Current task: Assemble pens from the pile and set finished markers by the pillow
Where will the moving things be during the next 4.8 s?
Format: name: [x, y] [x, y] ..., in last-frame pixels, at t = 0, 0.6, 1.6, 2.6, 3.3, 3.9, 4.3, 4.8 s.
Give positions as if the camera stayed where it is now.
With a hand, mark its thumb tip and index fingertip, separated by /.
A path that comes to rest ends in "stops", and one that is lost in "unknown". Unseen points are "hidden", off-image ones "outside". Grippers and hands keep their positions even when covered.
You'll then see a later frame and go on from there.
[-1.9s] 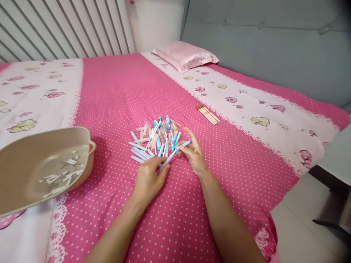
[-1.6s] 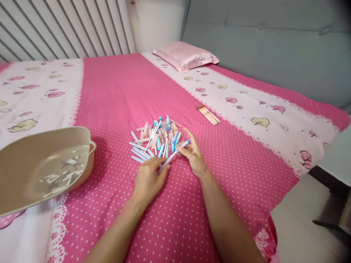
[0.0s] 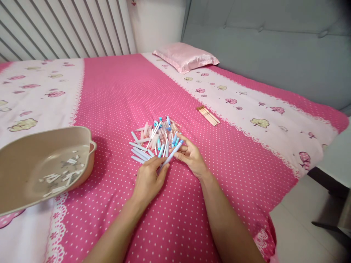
right hand: [174, 155]/[176, 134] [173, 156]/[173, 140] [173, 157]/[173, 137] [175, 156]/[174, 137] [174, 157]/[173, 139] [173, 158]/[173, 142] stops

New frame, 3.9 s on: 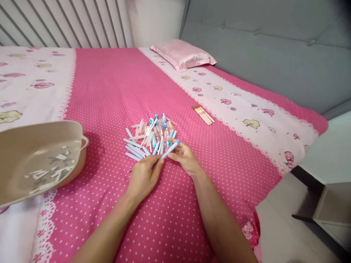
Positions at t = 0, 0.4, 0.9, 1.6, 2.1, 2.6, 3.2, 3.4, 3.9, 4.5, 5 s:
pale lavender lower pen barrel with refill: [160, 160] [161, 161] [162, 162] [164, 163] [164, 164] [156, 161] [144, 158] [139, 155] [130, 155] [167, 168] [168, 172]
lavender upper pen barrel with blue end: [172, 148] [173, 148] [173, 149] [174, 150] [172, 150] [145, 141] [138, 137] [134, 136] [121, 134] [171, 152] [176, 157]
small turquoise pen topper: hidden hidden hidden hidden hidden hidden [171, 148] [171, 148] [170, 146] [183, 140] [184, 142]
left hand: [163, 161]/[165, 159] [164, 162]/[166, 159] [165, 162]/[168, 161] [168, 164]/[170, 163] [168, 165]/[167, 165] [162, 157]/[155, 154] [149, 150]/[146, 148] [144, 149]/[142, 147] [133, 145]/[132, 145] [173, 168]/[172, 170] [178, 172]/[172, 177]
right hand: [168, 156]/[168, 139] [169, 156]/[167, 139] [169, 157]/[167, 139] [169, 158]/[166, 145] [169, 159]/[165, 145] [165, 166]/[163, 153] [173, 147]/[171, 142] [171, 151]/[167, 143] [172, 152]/[168, 141] [184, 141]/[186, 137] [184, 142]/[186, 138]

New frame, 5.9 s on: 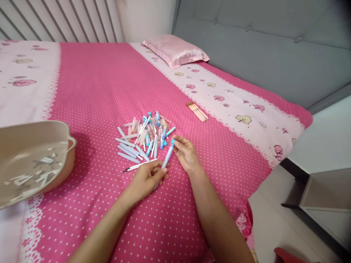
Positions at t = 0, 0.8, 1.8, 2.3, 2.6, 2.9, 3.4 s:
pale lavender lower pen barrel with refill: [162, 170] [162, 170] [163, 170] [163, 170] [162, 170] [162, 169] [144, 159]
lavender upper pen barrel with blue end: [169, 154] [169, 153] [168, 154] [168, 154] [168, 154] [168, 153] [131, 139]
small turquoise pen topper: [173, 142] [172, 142] [172, 142] [173, 141] [173, 141] [173, 141] [123, 127]
right hand: [175, 142]/[175, 137] [174, 142]/[176, 136] [174, 142]/[175, 137] [174, 142]/[175, 136] [174, 141]/[175, 136] [177, 140]/[175, 135] [156, 164]/[158, 156]

